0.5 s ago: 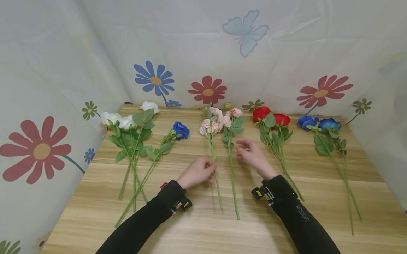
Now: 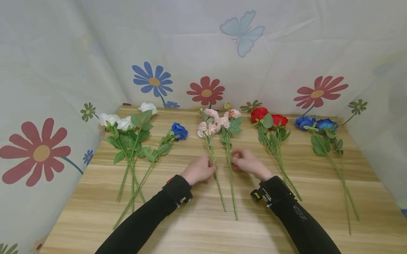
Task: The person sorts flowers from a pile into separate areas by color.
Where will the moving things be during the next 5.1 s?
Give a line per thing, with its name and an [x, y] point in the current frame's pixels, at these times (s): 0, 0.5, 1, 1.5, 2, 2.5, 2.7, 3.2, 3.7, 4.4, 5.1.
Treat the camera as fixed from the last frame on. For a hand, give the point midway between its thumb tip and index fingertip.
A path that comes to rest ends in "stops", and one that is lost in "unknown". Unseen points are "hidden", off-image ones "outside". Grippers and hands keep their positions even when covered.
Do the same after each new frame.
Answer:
pink flower sprig with large blooms: [211, 150] [216, 149] [223, 149] [219, 149] stops
blue rose: [155, 161] [155, 161] [155, 161] [155, 161] [155, 161] [155, 161] [149, 155] [140, 153] stops
white rose: [135, 145] [135, 145] [135, 145] [135, 145] [135, 145] [135, 145] [135, 145] [135, 145] [135, 145] [135, 145] [121, 136]
left hand: [217, 168] [223, 162] [228, 160] [218, 159] [189, 160] [166, 163] [161, 160] [138, 153] [128, 167] [127, 170] [116, 162]
right hand: [233, 156] [234, 157] [238, 156] [239, 152] [230, 148] [224, 151] [223, 152] [221, 153] [217, 155] [209, 158] [209, 159]

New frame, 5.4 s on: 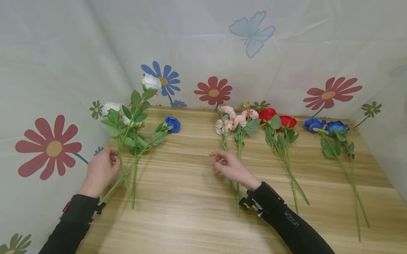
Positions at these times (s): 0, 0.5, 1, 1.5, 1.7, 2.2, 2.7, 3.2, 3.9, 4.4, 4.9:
blue rose: [142, 152] [142, 152] [151, 155] [150, 152] [148, 152] [146, 154] [144, 148] [158, 142] [144, 152] stops
white rose: [128, 128] [132, 129] [136, 133] [136, 136] [135, 137] [131, 142] [130, 138] [117, 132] [121, 123] [133, 124] [159, 129]
white rose: [123, 141] [128, 150] [128, 150] [128, 150] [128, 150] [131, 154] [138, 146] [156, 138] [139, 149] stops
left hand: [123, 157] [128, 157] [132, 159] [134, 161] [137, 162] [138, 163] [134, 161] [126, 153] [129, 149] [139, 148] [162, 154]
right hand: [214, 159] [184, 171] [142, 187] [144, 190] [146, 192] [149, 191] [149, 189] [153, 185] [147, 193] [162, 179] [190, 159]

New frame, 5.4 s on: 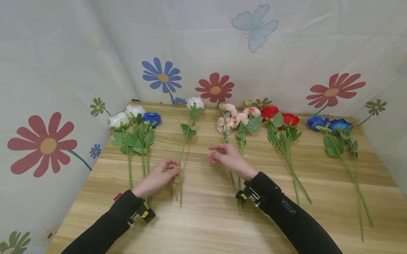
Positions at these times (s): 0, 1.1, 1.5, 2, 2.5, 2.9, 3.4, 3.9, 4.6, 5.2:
pink flower sprig with large blooms: [226, 143] [226, 143] [225, 147] [224, 146] [222, 147] [218, 145] [218, 145] [218, 146] [218, 146] [234, 132]
pink flower sprig with small blooms: [242, 148] [242, 148] [235, 145] stops
left hand: [184, 166] [188, 162] [187, 157] [187, 153] [184, 152] [172, 150] [156, 157] [151, 165] stops
right hand: [214, 150] [236, 155] [231, 158] [231, 156] [234, 152] [230, 143] [214, 148] [220, 156] [222, 151] [237, 136]

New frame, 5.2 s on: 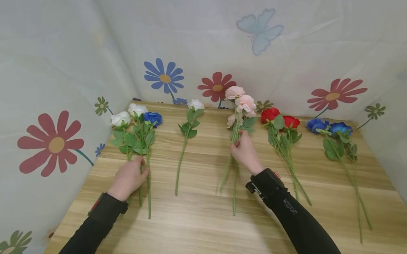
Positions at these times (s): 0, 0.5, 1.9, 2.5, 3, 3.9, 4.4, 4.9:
pink flower sprig with large blooms: [235, 133] [241, 144] [231, 147] [231, 144] stops
pink flower sprig with small blooms: [236, 159] [236, 159] [225, 151] [226, 149] stops
white rose: [128, 153] [128, 153] [128, 153] [128, 153] [128, 153] [128, 153] [124, 152] [131, 138]
left hand: [152, 165] [152, 165] [153, 166] [152, 166] [150, 163] [132, 171] [129, 168] [137, 156]
right hand: [238, 137] [239, 155] [232, 158] [230, 154] [234, 143] [182, 154] [188, 154] [205, 149]

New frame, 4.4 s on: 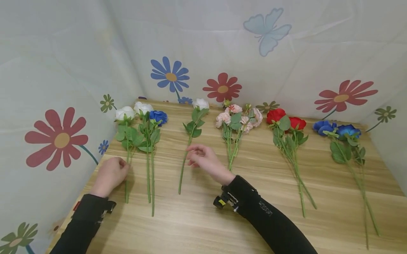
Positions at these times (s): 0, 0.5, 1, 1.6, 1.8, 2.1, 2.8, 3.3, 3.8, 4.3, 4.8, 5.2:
blue rose: [153, 153] [153, 153] [153, 153] [153, 153] [153, 153] [153, 153] [153, 153] [153, 153] [153, 153] [156, 150] [152, 149] [155, 143]
white rose: [128, 150] [136, 136] [172, 132] [189, 142] [191, 142] [191, 142] [196, 143] stops
left hand: [133, 166] [142, 154] [175, 149] [193, 158] [193, 158] [191, 157] [181, 157] [158, 162] [156, 169] [153, 169] [153, 166] [155, 161]
right hand: [192, 153] [209, 149] [224, 147] [225, 148] [226, 148] [226, 148] [226, 150] [217, 154] [217, 155] [218, 155] stops

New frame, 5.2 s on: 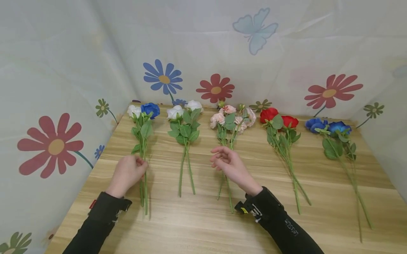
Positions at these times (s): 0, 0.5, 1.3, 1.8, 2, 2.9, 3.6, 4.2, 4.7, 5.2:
blue rose: [144, 147] [149, 138] [186, 126] [199, 124] [200, 125] [207, 129] [248, 132] [299, 139] [352, 149] hidden
left hand: [151, 164] [156, 156] [193, 145] [206, 145] [208, 146] [211, 142] [223, 144] [250, 152] [257, 158] [256, 159]
right hand: [216, 155] [219, 157] [218, 160] [211, 165] [211, 165] [215, 166] [251, 167] [302, 172] [352, 180] unknown

